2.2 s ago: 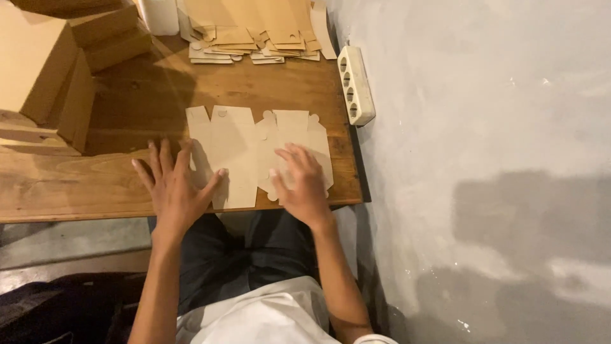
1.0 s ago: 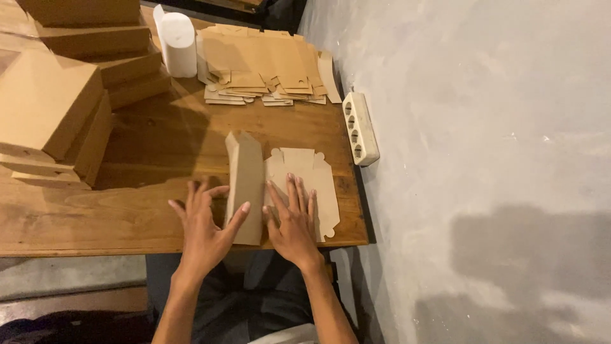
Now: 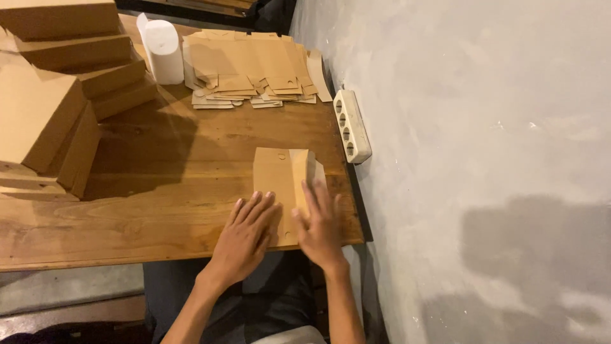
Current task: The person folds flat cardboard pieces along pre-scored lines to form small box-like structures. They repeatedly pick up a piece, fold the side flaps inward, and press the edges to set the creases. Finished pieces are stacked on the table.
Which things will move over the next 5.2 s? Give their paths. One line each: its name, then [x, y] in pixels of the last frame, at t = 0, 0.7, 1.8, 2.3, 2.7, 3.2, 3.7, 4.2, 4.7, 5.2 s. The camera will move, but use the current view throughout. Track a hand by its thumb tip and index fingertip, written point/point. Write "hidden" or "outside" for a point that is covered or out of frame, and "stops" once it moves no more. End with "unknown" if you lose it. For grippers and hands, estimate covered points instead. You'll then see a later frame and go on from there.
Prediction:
left hand: [269, 232]/[280, 203] [261, 206]/[252, 178] [256, 211]/[235, 171] [253, 171]/[235, 134] [259, 214]/[239, 173] [252, 185]/[234, 146] [254, 187]/[239, 149] [257, 219]/[244, 183] [256, 176]/[240, 142] [251, 221]/[240, 188]

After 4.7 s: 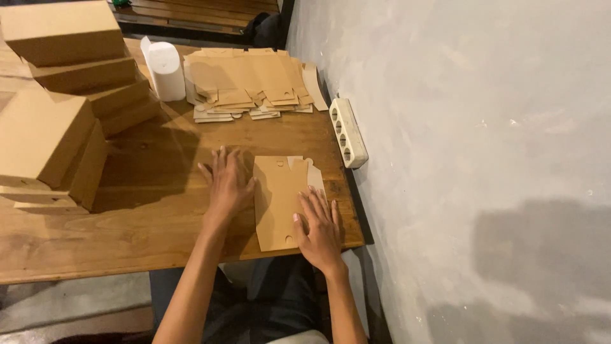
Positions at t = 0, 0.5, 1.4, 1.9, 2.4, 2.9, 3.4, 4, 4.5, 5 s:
die-cut cardboard box blank: [287, 203] [287, 201] [289, 198] [282, 197] [250, 199] [236, 195] [230, 197] [226, 195] [216, 190] [215, 173]
left hand: [257, 183]/[240, 151] [253, 226]/[241, 194] [316, 213]/[299, 177] [283, 202]/[281, 165] [186, 214]/[167, 178] [284, 249]/[274, 205] [278, 238]/[268, 203] [276, 229]/[265, 200] [259, 187]/[262, 190] [259, 172]/[262, 171]
right hand: [294, 214]/[299, 193] [295, 215]/[299, 194] [323, 206]/[319, 185] [304, 207]/[306, 187] [293, 213]/[294, 197] [279, 209]/[278, 190] [300, 214]/[296, 202] [290, 212]/[283, 199] [287, 176]/[287, 177] [281, 160]/[282, 159]

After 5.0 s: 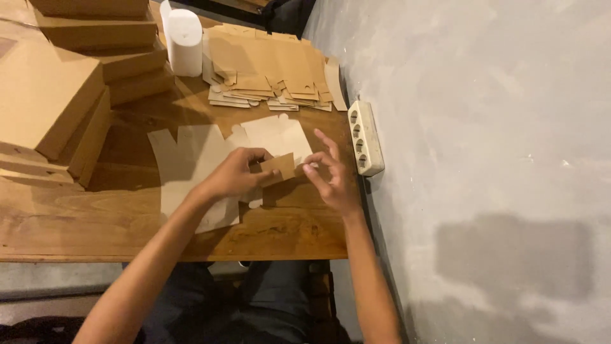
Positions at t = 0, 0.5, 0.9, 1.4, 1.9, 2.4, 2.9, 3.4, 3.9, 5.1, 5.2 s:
die-cut cardboard box blank: [229, 170] [222, 160] [222, 161] [229, 157] [229, 156] [227, 157] [228, 156] [229, 159] [230, 165] [238, 174] [239, 174]
right hand: [302, 166]/[303, 165] [280, 165]/[283, 160] [283, 167]/[288, 156] [285, 173]/[291, 168] [286, 180]/[290, 173] [284, 179]/[291, 175] [281, 182]/[289, 174] [282, 183]/[292, 179] [291, 175]/[292, 176] [310, 163]/[302, 146] [311, 163]/[305, 143]

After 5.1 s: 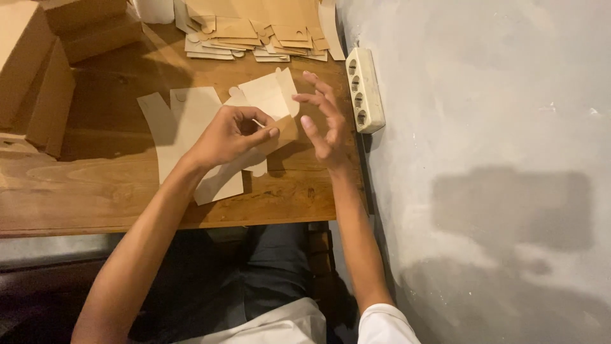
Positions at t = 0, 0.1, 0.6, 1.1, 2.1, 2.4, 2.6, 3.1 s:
die-cut cardboard box blank: [222, 134] [224, 134] [224, 129] [230, 128] [224, 120] [238, 126] [246, 130] [252, 127]
left hand: [274, 133]/[278, 130] [273, 131]/[276, 128] [260, 107]/[256, 104] [262, 107]/[258, 107] [270, 125]/[264, 108] [276, 140]/[271, 123] [268, 144]/[261, 135] [276, 168]/[282, 164]
right hand: [301, 119]/[291, 100] [302, 119]/[294, 96] [279, 136]/[279, 130] [271, 137]/[278, 138] [274, 124]/[282, 123] [307, 109]/[303, 118] [314, 99]/[312, 112] [314, 98]/[309, 91]

